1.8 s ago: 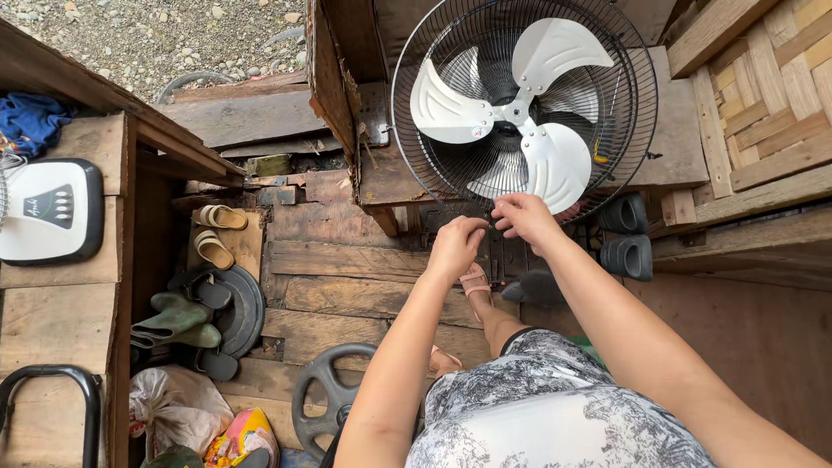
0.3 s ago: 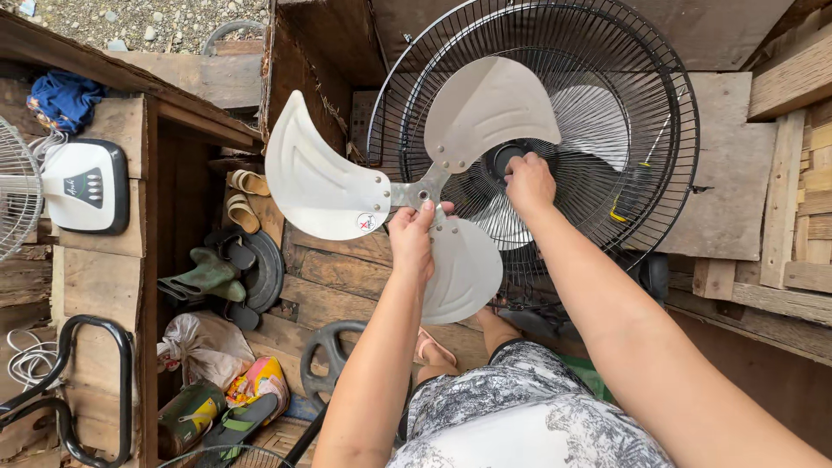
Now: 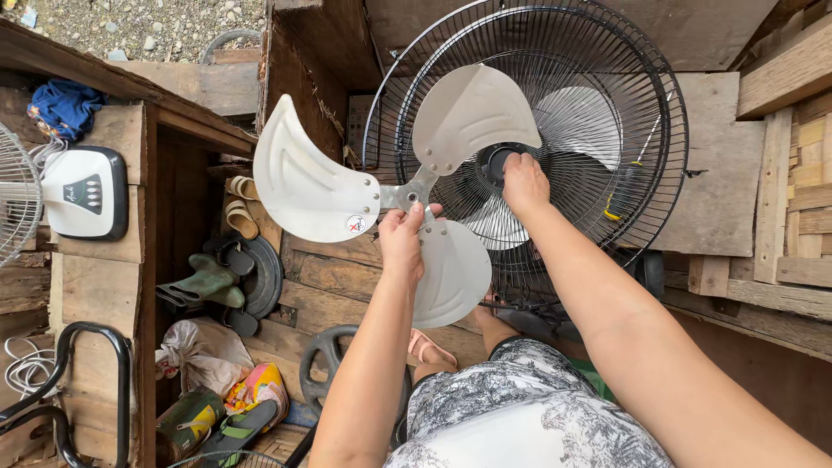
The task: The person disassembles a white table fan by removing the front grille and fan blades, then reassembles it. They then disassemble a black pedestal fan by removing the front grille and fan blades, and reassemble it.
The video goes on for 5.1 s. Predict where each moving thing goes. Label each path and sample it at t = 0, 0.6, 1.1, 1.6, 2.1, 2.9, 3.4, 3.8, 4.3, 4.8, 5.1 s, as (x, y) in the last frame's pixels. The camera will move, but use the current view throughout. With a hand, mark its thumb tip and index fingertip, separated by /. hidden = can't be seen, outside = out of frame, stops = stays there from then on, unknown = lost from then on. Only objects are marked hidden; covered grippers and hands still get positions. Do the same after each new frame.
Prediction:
silver three-blade fan propeller: (411, 196) (539, 165) (617, 163) (599, 163) (591, 166) (530, 177) (281, 301) outside outside outside outside
yellow and black screwdriver: (627, 186) (627, 186) (627, 186) (627, 186) (661, 179) (789, 117) (220, 352) outside outside outside outside
black wire front fan grille: (514, 159) (495, 155) (495, 155) (495, 155) (495, 155) (495, 155) (495, 155) (495, 155) hidden hidden hidden
left hand: (419, 202)/(425, 205) (537, 173)/(541, 179) (602, 174)/(599, 182) (584, 174)/(582, 183) (575, 177)/(571, 187) (524, 181)/(528, 189) (291, 291)/(307, 287) outside/(115, 461) outside outside outside
right hand: (510, 177)/(511, 167) (703, 201)/(725, 187) (647, 202)/(630, 203) (636, 206)/(647, 195) (655, 191)/(665, 185) (707, 177)/(706, 161) (317, 318)/(296, 289) (93, 462)/(103, 444) outside outside outside/(85, 467)

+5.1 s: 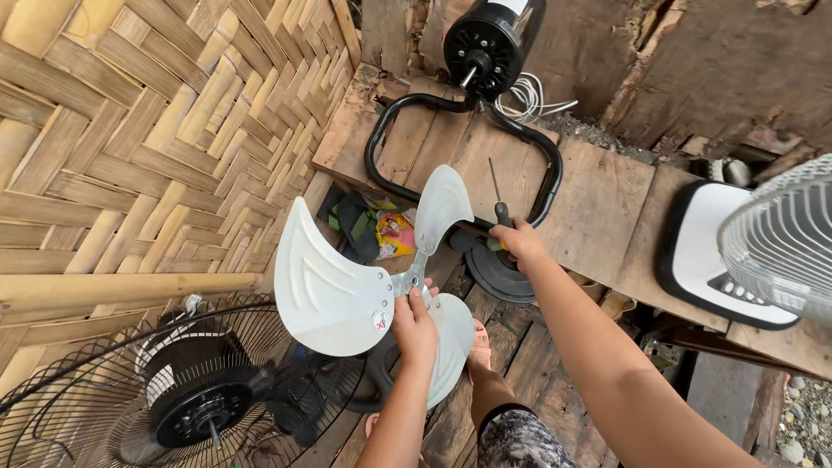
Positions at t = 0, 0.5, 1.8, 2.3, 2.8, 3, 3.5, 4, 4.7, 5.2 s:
silver three-blade fan propeller: (415, 279) (414, 272) (457, 359) (465, 369) (474, 366) (473, 361) (477, 356) (516, 358) (487, 394) (464, 405)
yellow and black screwdriver: (502, 212) (580, 367) stops
left hand: (415, 291)/(426, 290) (415, 283)/(424, 277) (453, 373)/(452, 374) (461, 389)/(454, 373) (461, 397)/(450, 363) (462, 403)/(451, 364) (469, 381)/(452, 355) (388, 327)/(392, 324) (381, 344)/(388, 348) (367, 355)/(382, 352)
right hand: (493, 229)/(501, 227) (483, 227)/(485, 224) (461, 371)/(481, 377) (467, 368)/(478, 361) (471, 365)/(475, 345) (476, 369)/(473, 335) (478, 364)/(470, 344) (517, 367)/(507, 350) (492, 407)/(482, 388) (469, 416)/(461, 397)

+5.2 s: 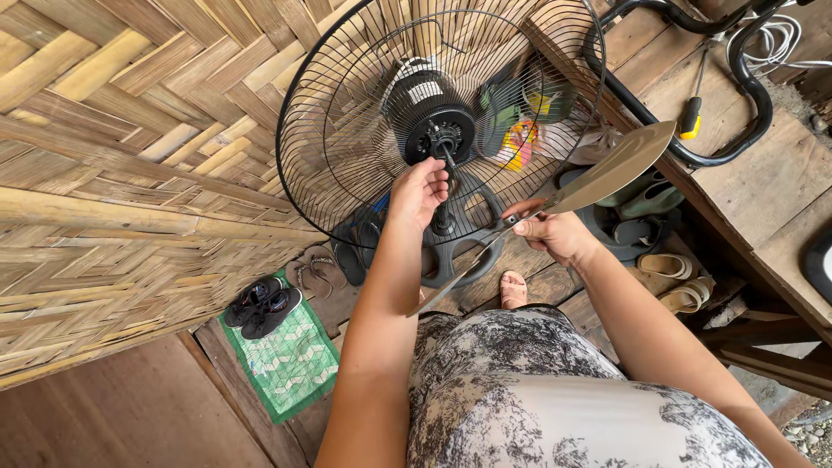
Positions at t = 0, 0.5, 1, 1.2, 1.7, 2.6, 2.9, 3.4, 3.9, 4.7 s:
silver three-blade fan propeller: (511, 222) (486, 203) (480, 192) (481, 198) (493, 203) (497, 219) (495, 216) (485, 167) (497, 143) (468, 120)
left hand: (431, 160)/(443, 166) (445, 205)/(450, 195) (474, 215)/(464, 194) (479, 208)/(469, 188) (490, 213)/(487, 203) (495, 228)/(495, 219) (494, 225)/(492, 213) (485, 176)/(481, 166) (497, 151)/(491, 142) (463, 128)/(461, 125)
right hand: (515, 229)/(507, 218) (499, 200)/(491, 191) (493, 193)/(486, 182) (492, 199)/(487, 189) (499, 207)/(493, 190) (506, 224)/(501, 210) (505, 219)/(500, 208) (494, 172)/(490, 162) (506, 149)/(500, 138) (483, 123)/(481, 121)

